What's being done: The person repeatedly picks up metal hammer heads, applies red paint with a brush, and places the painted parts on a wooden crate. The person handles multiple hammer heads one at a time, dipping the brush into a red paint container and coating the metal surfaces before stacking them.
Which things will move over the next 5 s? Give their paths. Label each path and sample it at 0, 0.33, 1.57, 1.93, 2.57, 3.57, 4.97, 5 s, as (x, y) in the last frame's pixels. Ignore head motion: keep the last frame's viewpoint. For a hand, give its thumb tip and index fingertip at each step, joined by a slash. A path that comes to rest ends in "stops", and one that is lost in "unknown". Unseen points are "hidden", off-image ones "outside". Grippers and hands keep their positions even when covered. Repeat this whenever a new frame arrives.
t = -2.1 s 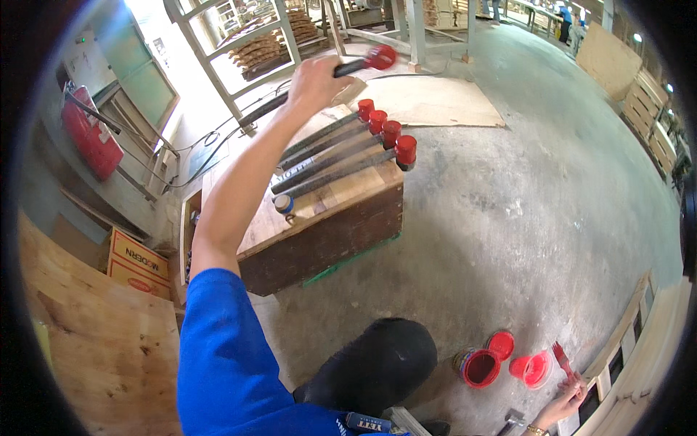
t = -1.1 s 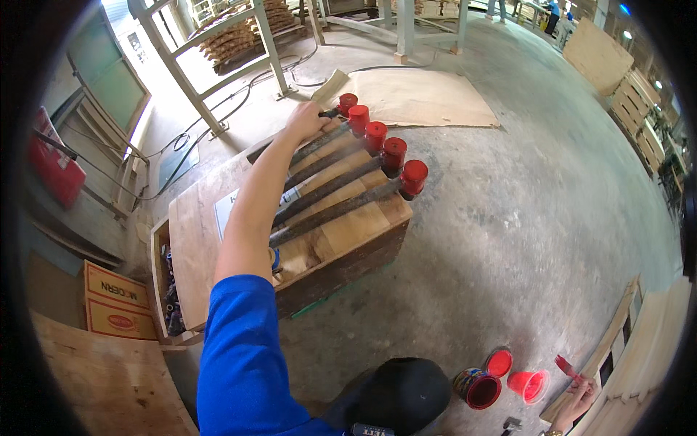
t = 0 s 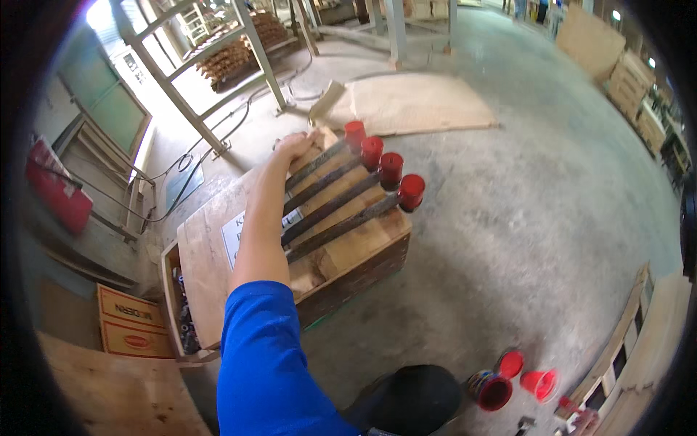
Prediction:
red-headed metal tool with black handle: hidden hidden hidden (272, 157) (268, 114) (298, 133) hidden hidden
red paintbrush: (572, 408) (598, 362) hidden hidden (551, 430) (552, 381) outside outside
left hand: (321, 138)/(306, 140) (300, 121)/(291, 137) (313, 201)/(309, 203) (295, 136)/(293, 141) (263, 127)/(257, 98) (295, 151)/(288, 129) (499, 248)/(499, 239) (511, 267)/(505, 252)
right hand: (593, 408)/(590, 406) (619, 364)/(614, 361) unknown

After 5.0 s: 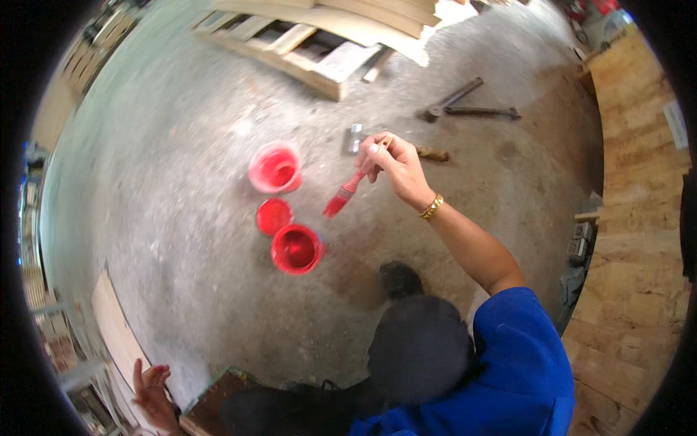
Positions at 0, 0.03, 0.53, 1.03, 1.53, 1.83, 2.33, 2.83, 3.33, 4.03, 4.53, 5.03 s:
red paintbrush: (355, 181) (375, 176) (467, 118) (418, 140) (407, 103) (393, 61) (284, 228) (288, 233) (262, 254) (255, 258) (248, 254) (274, 244)
steel hammer with wooden handle: (399, 148) (399, 148) (399, 148) (381, 159) (394, 217) (347, 225) (207, 325) (251, 329) (253, 306) (240, 313) (240, 308) (241, 301)
left hand: (134, 396)/(138, 356) (136, 377)/(143, 342) (214, 302)/(210, 282) (277, 254)/(276, 235) (411, 212)/(408, 209) (369, 232)/(358, 224) (224, 317)/(217, 324) (266, 322)/(259, 326) (274, 298)/(270, 308) (252, 309)/(263, 292) (258, 307)/(261, 288) (262, 302)/(242, 287)
right hand: (374, 143)/(367, 145) (388, 140)/(380, 143) (427, 110)/(431, 114) (374, 163)/(379, 154) (388, 190)/(397, 183) (455, 23)/(417, 32) (292, 220)/(284, 224) (290, 227)/(288, 227) (298, 245)/(291, 236) (292, 255)/(284, 247) (284, 248)/(277, 238) (306, 242)/(297, 236)

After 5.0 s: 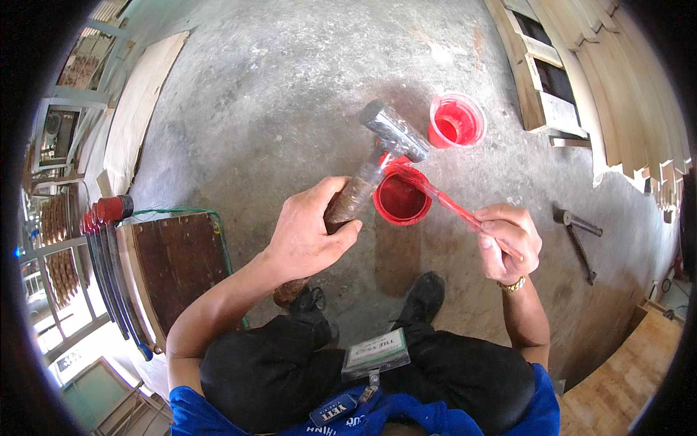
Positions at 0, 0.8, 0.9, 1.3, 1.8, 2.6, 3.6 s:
red paintbrush: (446, 201) (431, 216) (427, 204) (413, 223) (410, 198) (428, 200) (385, 126)
steel hammer with wooden handle: (343, 205) (331, 200) (331, 201) (319, 203) (332, 207) (291, 201) (137, 345)
left hand: (352, 222)/(349, 189) (333, 207)/(338, 176) (334, 209)/(342, 177) (318, 198)/(331, 177) (344, 212)/(341, 191) (317, 206)/(314, 195) (121, 341)/(133, 345)
right hand: (475, 232)/(484, 226) (446, 233)/(449, 229) (443, 225)/(449, 220) (428, 243)/(433, 242) (422, 212)/(427, 207) (448, 218)/(452, 212) (431, 113)/(428, 112)

